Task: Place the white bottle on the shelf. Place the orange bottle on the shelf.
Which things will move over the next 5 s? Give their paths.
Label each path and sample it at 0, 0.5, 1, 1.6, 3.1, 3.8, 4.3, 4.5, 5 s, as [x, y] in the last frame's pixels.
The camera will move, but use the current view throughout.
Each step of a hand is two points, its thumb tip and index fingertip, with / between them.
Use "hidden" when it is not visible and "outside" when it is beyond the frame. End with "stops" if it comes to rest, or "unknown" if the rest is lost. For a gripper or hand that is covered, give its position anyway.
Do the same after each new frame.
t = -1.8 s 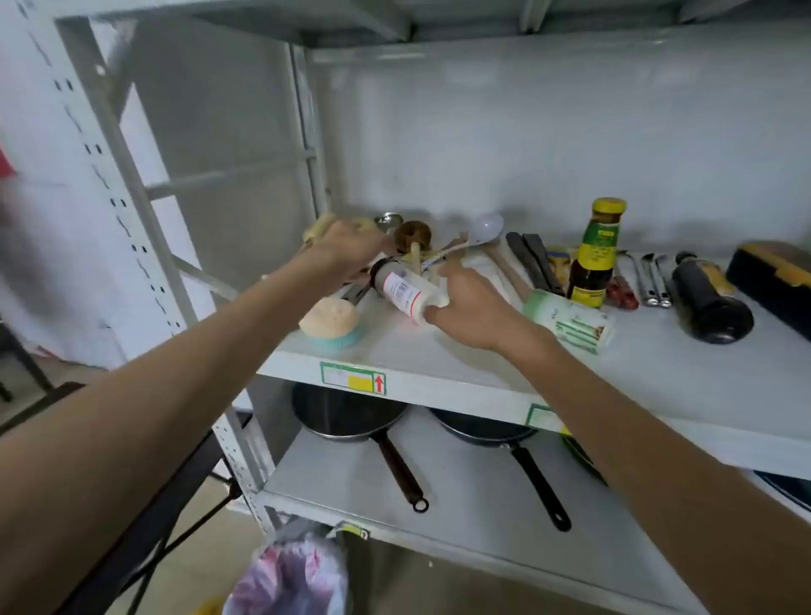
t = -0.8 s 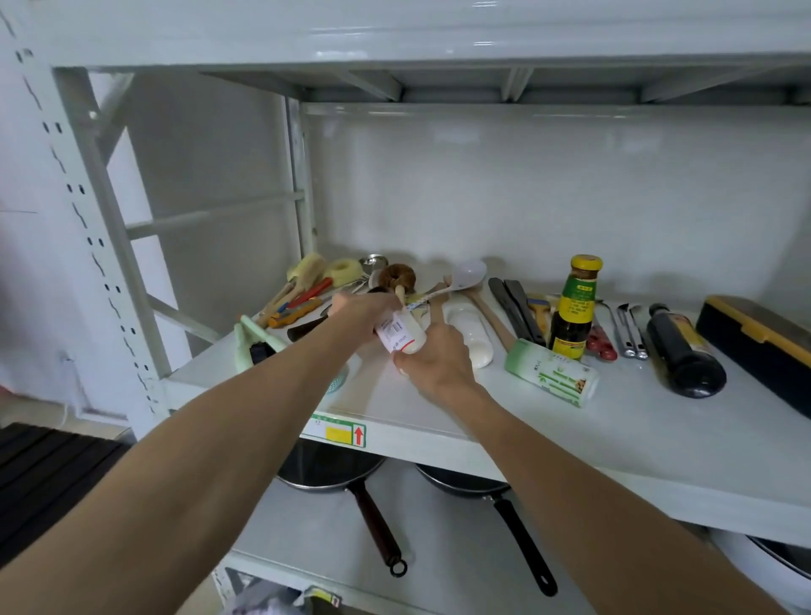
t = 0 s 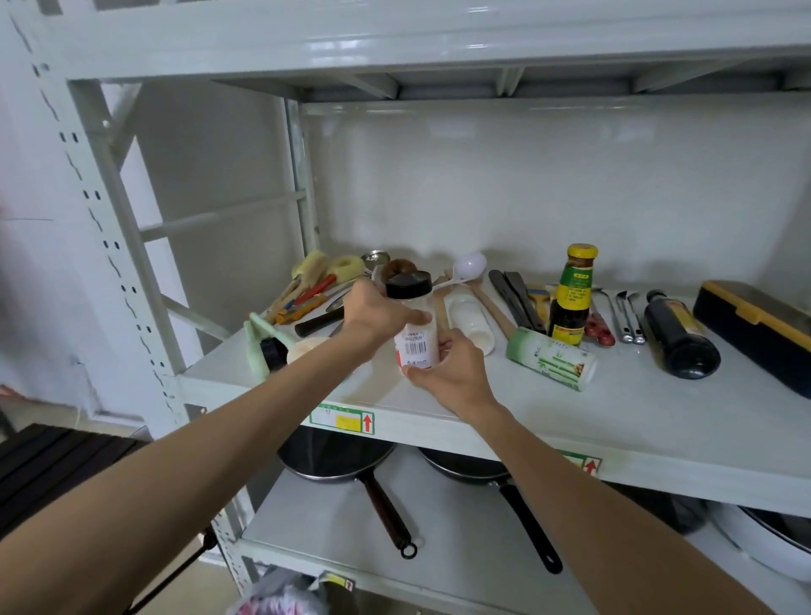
white seasoning jar with red label and black lid: [414, 325] [417, 326] [411, 324] [411, 326] [412, 325] [408, 308] [415, 324] stops
white jar with orange label: [470, 322] [470, 322] [470, 322] [470, 322] [471, 326] [475, 324] [483, 337] [496, 334] [493, 340]
left hand: [436, 312]/[394, 299] [430, 289]/[422, 277] [414, 288]/[421, 272] [433, 288]/[410, 276] [428, 285]/[408, 277] [447, 348]/[435, 311] [494, 379]/[461, 347] [513, 371]/[470, 343] [507, 367]/[467, 337]
right hand: [405, 369]/[428, 347] [402, 357]/[419, 343] [409, 354]/[422, 333] [409, 356]/[418, 331] [452, 316]/[467, 305] [451, 321]/[474, 303] [462, 331]/[486, 311] [480, 322]/[499, 303] [464, 314]/[490, 292]

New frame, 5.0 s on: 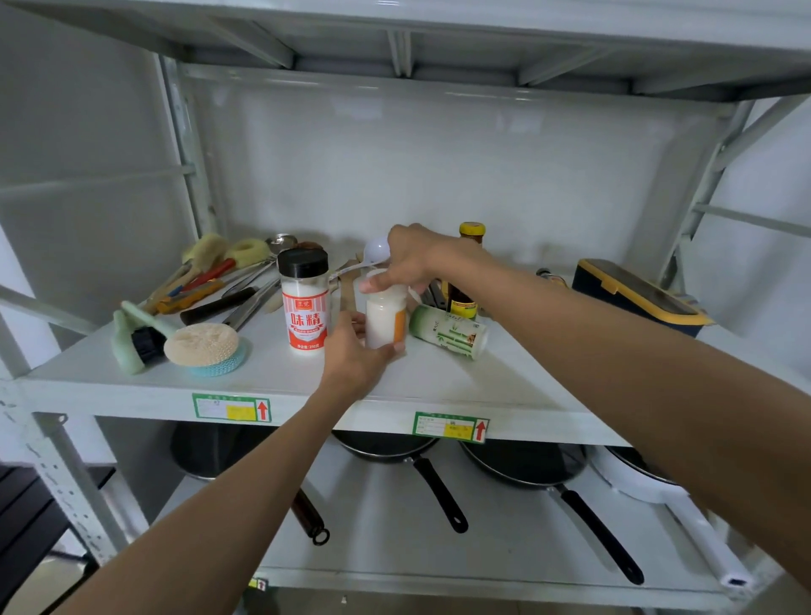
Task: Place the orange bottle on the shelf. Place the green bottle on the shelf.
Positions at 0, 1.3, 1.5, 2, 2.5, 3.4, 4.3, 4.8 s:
white jar with orange label: [387, 314] [378, 316] [377, 315] [378, 310] [379, 311] [380, 311] [386, 312] [458, 331]
left hand: [406, 342]/[368, 316] [398, 344]/[367, 316] [393, 342]/[366, 315] [394, 342]/[364, 313] [394, 342]/[365, 313] [393, 343]/[363, 314] [394, 342]/[358, 313] [462, 243]/[464, 217]
right hand: [359, 291]/[387, 269] [360, 286]/[378, 265] [361, 286]/[380, 270] [429, 326]/[457, 313] [446, 354]/[458, 325] [429, 351]/[451, 317] [439, 345]/[455, 322] [471, 333]/[492, 306]

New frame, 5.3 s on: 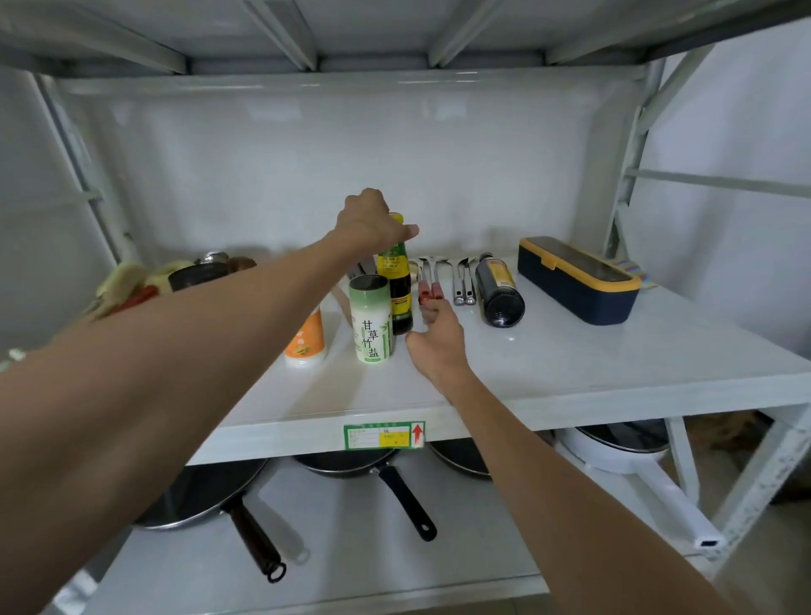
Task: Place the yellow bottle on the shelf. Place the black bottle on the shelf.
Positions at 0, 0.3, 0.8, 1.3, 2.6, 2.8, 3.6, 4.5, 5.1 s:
sauce bottle with yellow cap: [395, 273] [409, 278] [442, 288] stops
tall black soy sauce bottle: [498, 290] [498, 290] [498, 290] [498, 290] [501, 281] [515, 270] [532, 266] [552, 265] [537, 260]
left hand: [420, 222]/[383, 211] [427, 228]/[405, 213] [444, 247]/[451, 227] [440, 252]/[451, 207] [490, 386]/[486, 359] [489, 388]/[485, 364] [489, 387]/[484, 366] [488, 385]/[482, 368] [504, 341]/[499, 308]
right hand: [407, 335]/[424, 303] [414, 335]/[436, 304] [427, 346]/[439, 307] [457, 345]/[455, 308] [484, 289]/[511, 289] [495, 287]/[530, 284] [498, 314]/[545, 287] [522, 326]/[556, 296] [540, 328]/[548, 312]

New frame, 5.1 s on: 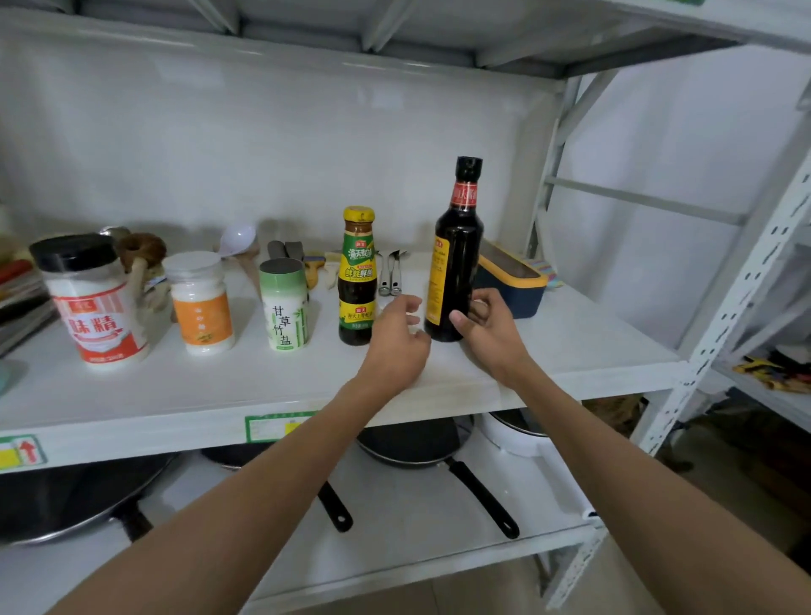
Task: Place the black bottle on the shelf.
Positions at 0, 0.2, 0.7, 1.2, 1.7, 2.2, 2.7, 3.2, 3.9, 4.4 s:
tall black soy sauce bottle: [455, 254] [453, 253] [454, 255] [449, 252] [449, 253] [444, 251] [447, 253] [447, 251] [478, 255] [515, 250]
left hand: [419, 330]/[417, 299] [429, 335]/[414, 295] [441, 343]/[441, 318] [440, 341]/[427, 313] [436, 342]/[432, 298] [435, 343]/[424, 312] [436, 341]/[435, 297] [397, 345]/[398, 308] [182, 385]/[148, 348] [181, 386]/[148, 351]
right hand: [455, 319]/[464, 304] [448, 313]/[456, 295] [463, 338]/[454, 313] [442, 326]/[458, 302] [443, 330]/[462, 311] [436, 330]/[453, 312] [428, 327]/[455, 308] [424, 336]/[462, 300] [450, 331]/[475, 309] [479, 325]/[541, 298]

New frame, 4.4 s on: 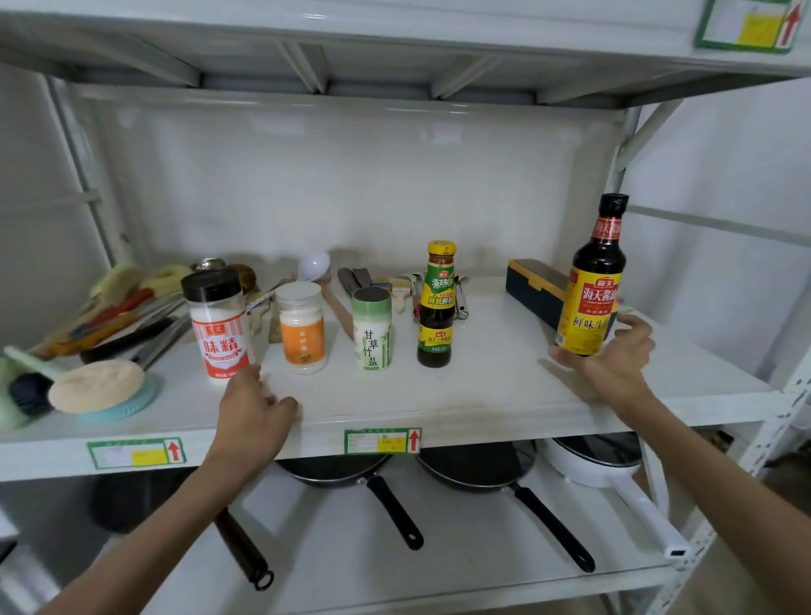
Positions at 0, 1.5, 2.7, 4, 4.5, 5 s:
white jar with orange label: [302, 327] [310, 325] [326, 326] stops
green and white salt shaker: [373, 328] [373, 328] [418, 322] stops
sauce bottle with yellow cap: [437, 304] [437, 304] [437, 304] [512, 305] stops
left hand: [290, 400]/[261, 369] [325, 351]/[293, 344] [334, 356]/[303, 349] stops
right hand: [554, 350]/[617, 324] [442, 359]/[472, 330] [411, 354]/[429, 329] [504, 355]/[529, 340] [495, 346]/[515, 340] [496, 364]/[535, 341]

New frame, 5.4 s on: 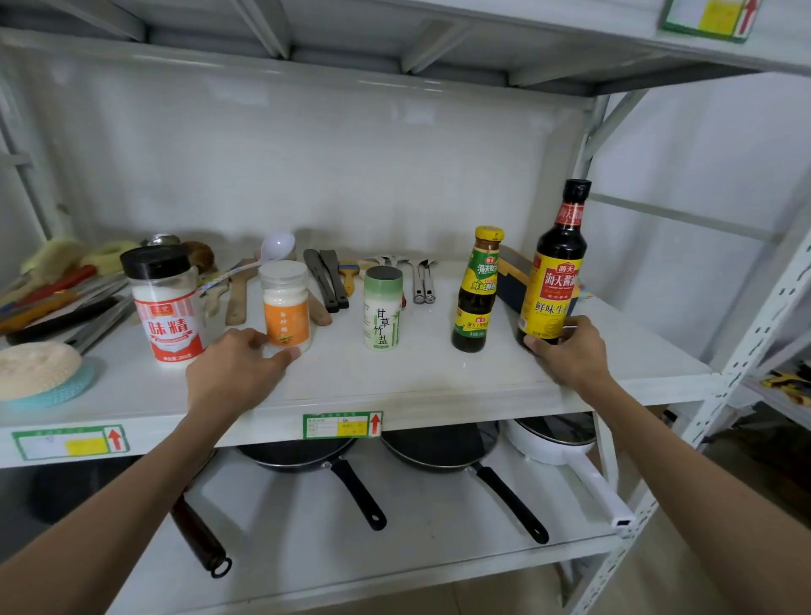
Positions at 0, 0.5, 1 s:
tall black soy sauce bottle: [555, 269] [568, 268] [574, 269]
right hand: [522, 334]/[563, 321] [538, 334]/[570, 325] [544, 334]/[572, 327]

